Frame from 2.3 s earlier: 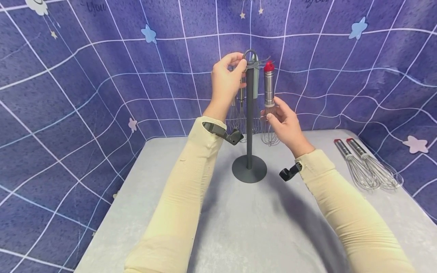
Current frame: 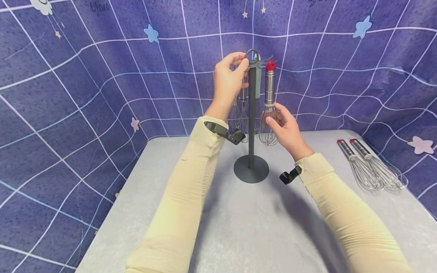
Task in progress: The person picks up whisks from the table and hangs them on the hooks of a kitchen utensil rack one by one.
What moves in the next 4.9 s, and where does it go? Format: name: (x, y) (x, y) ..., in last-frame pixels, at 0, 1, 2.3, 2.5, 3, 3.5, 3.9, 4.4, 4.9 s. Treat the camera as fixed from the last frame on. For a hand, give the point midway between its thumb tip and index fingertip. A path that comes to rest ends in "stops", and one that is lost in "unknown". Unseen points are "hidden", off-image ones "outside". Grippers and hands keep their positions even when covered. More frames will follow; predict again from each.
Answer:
right hand: (263, 111) (264, 122) (268, 131) (269, 132) (273, 135) (280, 141) (280, 148) stops

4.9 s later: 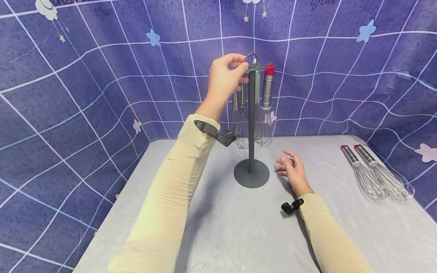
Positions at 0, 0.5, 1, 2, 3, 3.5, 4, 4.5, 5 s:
left hand: (243, 62) (241, 64) (238, 66) (242, 67) (241, 66) (242, 64) (243, 60) (241, 54) (247, 52)

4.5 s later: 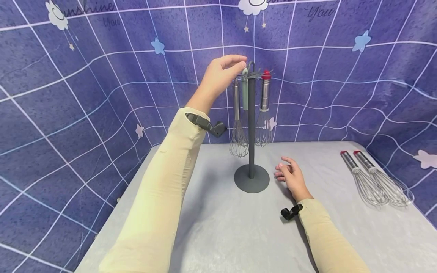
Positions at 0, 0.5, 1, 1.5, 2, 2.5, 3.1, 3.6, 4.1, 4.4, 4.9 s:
left hand: (241, 62) (247, 60) (250, 64) stops
right hand: (276, 161) (276, 161) (276, 161) (275, 162) (276, 161) (279, 157) (307, 144) (334, 141) (347, 144) (352, 150) (352, 157)

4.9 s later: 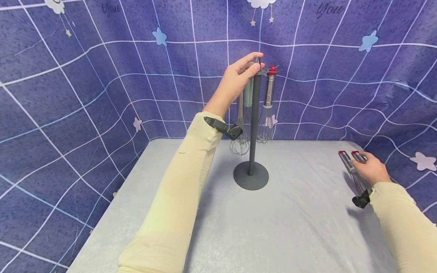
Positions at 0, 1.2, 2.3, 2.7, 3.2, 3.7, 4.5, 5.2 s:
steel whisk with red cap: (356, 174) (356, 174) (356, 166) (355, 162) (350, 157) (346, 152) (344, 147) (343, 142)
right hand: (352, 157) (350, 169) (347, 160) (344, 157) (338, 150) (335, 145) (334, 137) (332, 132)

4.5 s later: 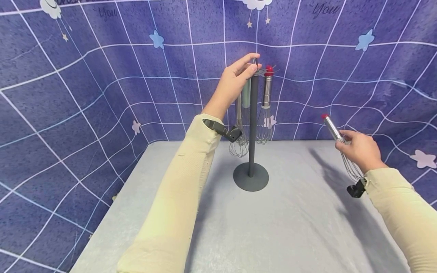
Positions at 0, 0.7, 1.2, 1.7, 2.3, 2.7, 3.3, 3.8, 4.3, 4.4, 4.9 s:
steel whisk with red cap: (343, 146) (341, 141) (340, 137) (336, 134) (332, 128) (329, 124) (327, 119) (322, 116) (320, 112) (319, 112) (316, 111)
right hand: (333, 136) (330, 131) (331, 127) (328, 124) (324, 118) (321, 114) (318, 109) (314, 106) (312, 102) (311, 102) (307, 102)

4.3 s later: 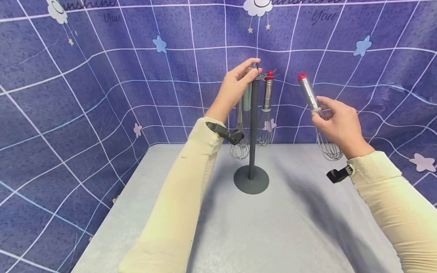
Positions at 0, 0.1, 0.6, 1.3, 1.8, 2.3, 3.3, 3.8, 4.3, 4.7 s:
steel whisk with red cap: (319, 115) (318, 115) (315, 114) (311, 114) (310, 114) (308, 114) (304, 115) (301, 115) (298, 117) (296, 117)
right hand: (311, 106) (311, 105) (307, 105) (304, 104) (302, 105) (302, 105) (298, 107) (295, 108) (291, 109) (289, 110)

